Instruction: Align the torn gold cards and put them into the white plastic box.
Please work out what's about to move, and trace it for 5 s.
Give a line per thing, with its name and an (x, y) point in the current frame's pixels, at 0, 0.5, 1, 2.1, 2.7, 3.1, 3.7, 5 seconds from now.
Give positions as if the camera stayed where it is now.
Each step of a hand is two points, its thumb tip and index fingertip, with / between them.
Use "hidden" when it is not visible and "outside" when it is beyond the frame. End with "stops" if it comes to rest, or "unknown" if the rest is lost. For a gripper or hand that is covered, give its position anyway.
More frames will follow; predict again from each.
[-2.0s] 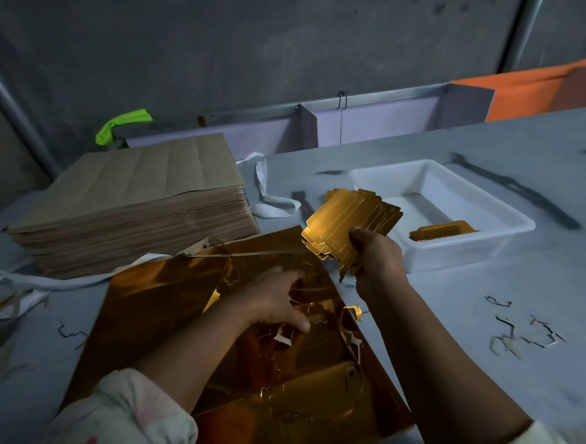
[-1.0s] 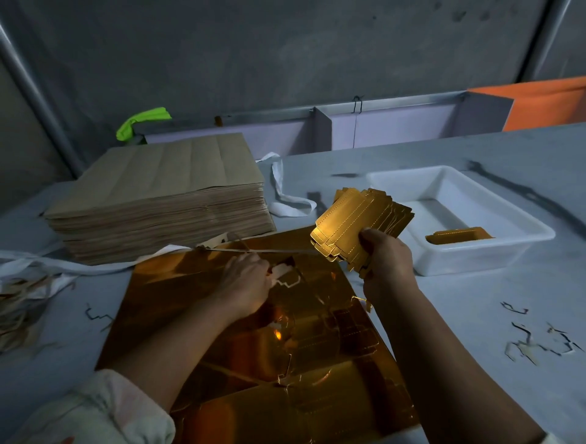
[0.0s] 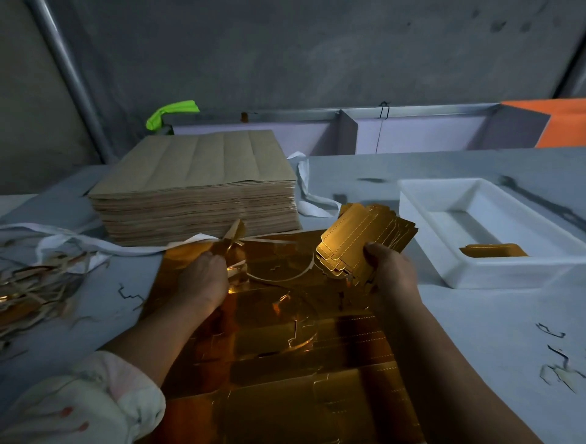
stack of small gold cards: (364, 239) (342, 249) (353, 252) (342, 260) (343, 261) (344, 263) (342, 263) (314, 251)
gold scrap trimmings: (236, 261) (170, 276) (137, 293) (91, 299) (65, 301) (65, 302) (65, 293) hidden
left hand: (223, 272)/(225, 271) (152, 273)/(152, 274) (269, 274)/(278, 240) (170, 286)/(161, 269) (142, 269)/(136, 270) (201, 283)/(200, 262) (143, 282)/(130, 281) (313, 282)/(304, 254)
right hand: (362, 245)/(365, 246) (339, 254)/(345, 253) (348, 260)/(348, 264) (339, 265)/(342, 269) (340, 266)/(345, 267) (343, 267)/(348, 269) (342, 267)/(347, 269) (322, 267)/(318, 257)

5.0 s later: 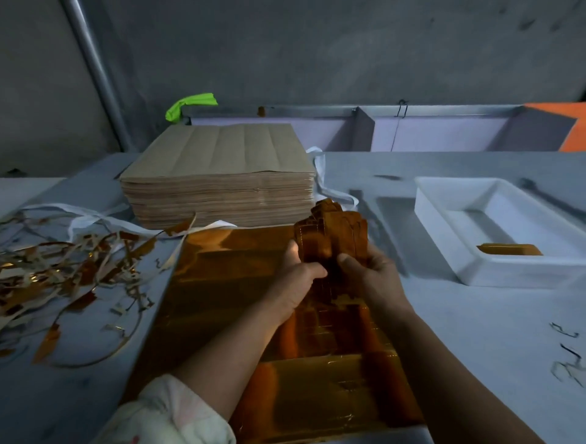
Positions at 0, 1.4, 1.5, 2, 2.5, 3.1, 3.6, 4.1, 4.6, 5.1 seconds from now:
stack of small gold cards: (331, 240) (330, 252) (332, 251) (329, 243) (327, 260) (323, 253) (331, 253) (332, 258) (327, 251) (322, 269)
left hand: (329, 269)/(322, 242) (325, 273)/(323, 266) (325, 272)/(323, 267) (322, 263)/(321, 259) (309, 256)/(315, 247) (318, 263)/(308, 247) (334, 270)/(318, 259) (304, 227)/(316, 244) (313, 250)/(301, 241) (296, 269)/(299, 245)
right hand: (339, 255)/(336, 246) (343, 279)/(346, 243) (344, 278)/(347, 245) (345, 275)/(344, 251) (362, 271)/(368, 250) (358, 269)/(361, 252) (344, 253)/(340, 244) (351, 255)/(343, 248) (339, 246)/(342, 233) (340, 271)/(335, 262)

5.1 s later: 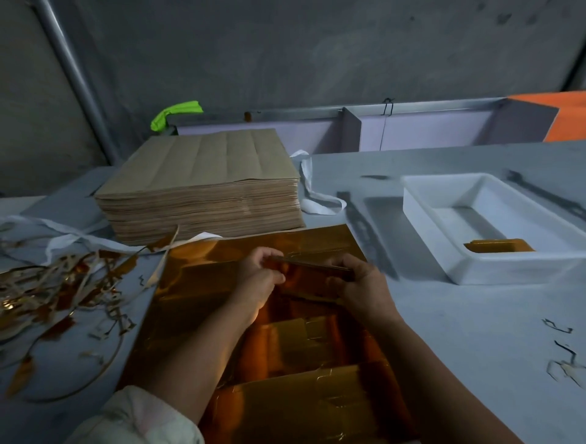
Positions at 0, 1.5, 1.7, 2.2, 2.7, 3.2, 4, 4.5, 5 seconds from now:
stack of small gold cards: (309, 277) (318, 256) (321, 256) (322, 258) (309, 250) (313, 262) (312, 268) (316, 259) (311, 261)
left hand: (283, 279)/(284, 254) (301, 265)/(302, 243) (302, 257)/(310, 251) (302, 258)/(309, 252) (297, 265)/(297, 255) (284, 264)/(286, 242) (294, 269)/(291, 258) (281, 238)/(298, 220) (288, 253)/(296, 224)
right hand: (327, 278)/(321, 270) (324, 266)/(322, 257) (327, 266)/(325, 256) (327, 275)/(323, 264) (322, 273)/(318, 270) (338, 269)/(334, 265) (341, 278)/(334, 271) (340, 289)/(331, 282) (335, 292)/(328, 285)

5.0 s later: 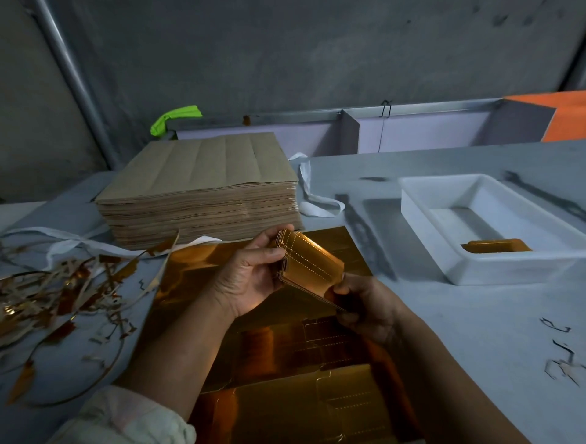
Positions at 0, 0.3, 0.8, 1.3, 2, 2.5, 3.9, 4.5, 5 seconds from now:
stack of small gold cards: (309, 263) (306, 266) (310, 272) (313, 273) (312, 279) (305, 272) (301, 273) (309, 278) (312, 273)
left hand: (286, 255)/(294, 227) (279, 256)/(286, 230) (286, 259)/(290, 240) (278, 271)/(287, 249) (278, 281)/(278, 269) (271, 284)/(271, 271) (267, 282)/(266, 269) (271, 282)/(277, 270) (281, 275)/(285, 280)
right hand: (333, 294)/(326, 287) (333, 292)/(321, 282) (335, 289)/(329, 277) (340, 285)/(333, 271) (337, 273)/(343, 257) (343, 261)/(337, 249) (332, 264)/(325, 262) (342, 270)/(337, 264) (348, 267)/(341, 262)

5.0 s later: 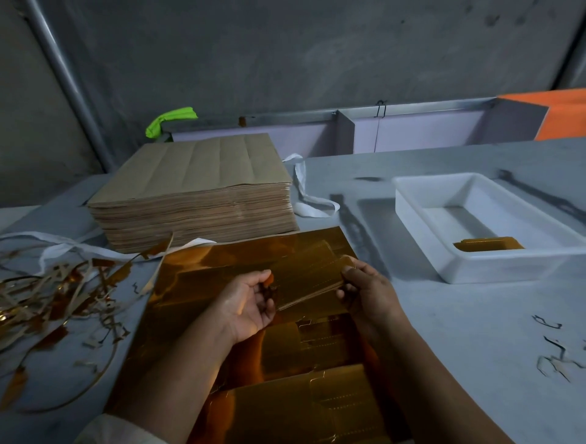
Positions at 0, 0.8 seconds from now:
stack of small gold cards: (306, 274) (320, 256)
left hand: (274, 276)/(279, 282) (287, 258)/(289, 261)
right hand: (342, 267)/(334, 262) (347, 254)/(344, 259)

